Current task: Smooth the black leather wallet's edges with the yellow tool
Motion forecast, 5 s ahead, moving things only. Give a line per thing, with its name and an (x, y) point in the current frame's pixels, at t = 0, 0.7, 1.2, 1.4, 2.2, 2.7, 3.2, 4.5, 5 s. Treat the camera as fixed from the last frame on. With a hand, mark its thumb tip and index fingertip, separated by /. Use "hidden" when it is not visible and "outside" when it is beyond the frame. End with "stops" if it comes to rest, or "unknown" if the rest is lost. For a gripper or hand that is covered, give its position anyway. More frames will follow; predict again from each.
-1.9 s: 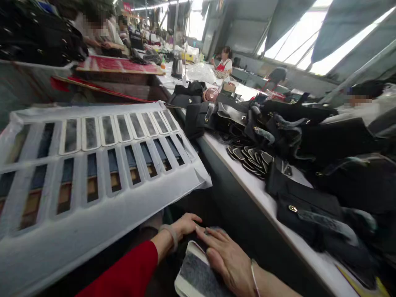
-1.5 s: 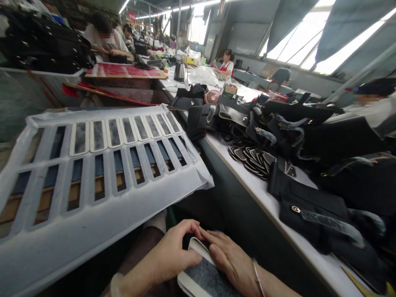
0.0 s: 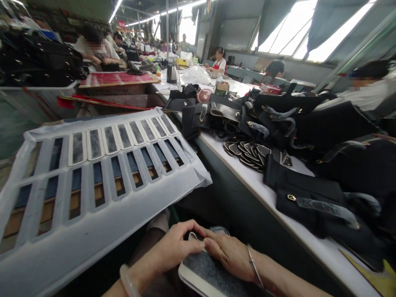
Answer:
black leather wallet with white-edged panel: (207, 274) (227, 277) (218, 270) (212, 268) (204, 267) (203, 267) (203, 267) (209, 272) (210, 271)
left hand: (201, 248)/(206, 242) (207, 244)/(214, 244) (200, 242)/(212, 242) (201, 240)/(211, 243) (192, 242)/(206, 238) (189, 245)/(204, 240) (190, 244)/(207, 243) (192, 244)/(202, 247) (197, 240)/(195, 238)
right hand: (203, 241)/(193, 224) (256, 272)/(238, 252) (241, 266)/(227, 256) (222, 255)/(214, 254) (213, 239)/(207, 242) (214, 246)/(211, 252) (214, 247)/(208, 254) (203, 235)/(196, 247) (196, 234)/(185, 228)

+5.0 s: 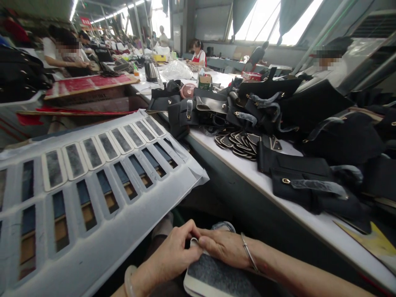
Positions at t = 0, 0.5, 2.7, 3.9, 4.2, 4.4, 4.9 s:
black leather wallet with white-edged panel: (220, 277) (232, 279) (248, 274) (238, 276) (236, 276) (249, 286) (250, 281)
left hand: (201, 245)/(199, 244) (206, 250)/(212, 240) outside unknown
right hand: (200, 241)/(187, 236) (219, 247)/(207, 229) unknown

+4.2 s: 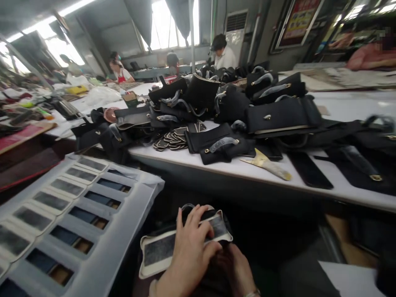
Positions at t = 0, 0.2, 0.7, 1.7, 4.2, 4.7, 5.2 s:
black leather wallet with white-edged panel: (184, 242) (183, 242) (184, 238) (187, 240) (201, 227) (200, 224) (212, 222)
left hand: (211, 244)/(212, 238) (204, 244)/(205, 242) (182, 255)/(187, 257) (143, 257)/(153, 254) (246, 200)/(246, 234) (241, 221)/(231, 240) (218, 238)/(232, 243)
right hand: (226, 238)/(220, 245) (236, 266)/(230, 256) (212, 270)/(204, 250) (177, 279)/(167, 264) unknown

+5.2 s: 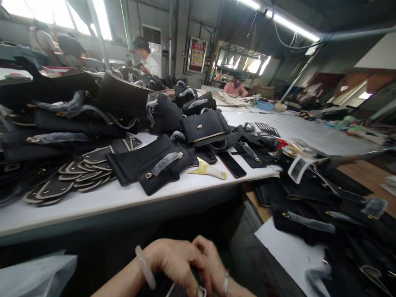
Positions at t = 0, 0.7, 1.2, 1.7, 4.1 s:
black leather wallet with white-edged panel: (181, 290) outside outside outside outside
yellow smoothing tool: (207, 170) (223, 189) outside outside (218, 275)
left hand: outside outside/(213, 283) outside/(214, 269) outside/(211, 253) (182, 265)/(188, 258)
right hand: (199, 229)/(201, 243) (230, 199)/(227, 186) outside (218, 291)/outside (211, 276)/(198, 271)

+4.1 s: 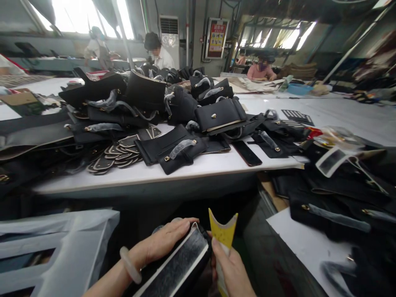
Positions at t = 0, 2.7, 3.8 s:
black leather wallet with white-edged panel: (178, 266) (187, 258) (193, 249)
yellow smoothing tool: (223, 239) (208, 219) (203, 223)
left hand: (191, 223)/(198, 222) (191, 226)/(188, 212) (190, 226)/(193, 211)
right hand: (215, 237)/(206, 236) (209, 224)/(215, 223) (188, 213)/(199, 210)

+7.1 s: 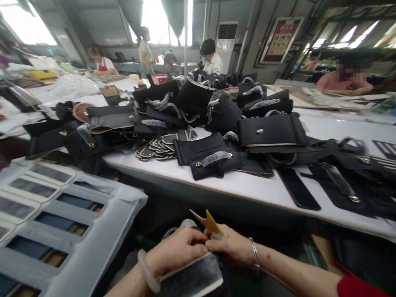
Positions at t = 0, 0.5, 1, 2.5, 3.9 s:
black leather wallet with white-edged panel: (191, 279) (164, 290) outside outside outside
yellow smoothing tool: (212, 225) (194, 238) (149, 267) (117, 284) (120, 268)
right hand: (206, 244)/(206, 241) (186, 251)/(196, 251) (144, 278)/(149, 258) (89, 296)/(113, 274) (100, 273)/(116, 275)

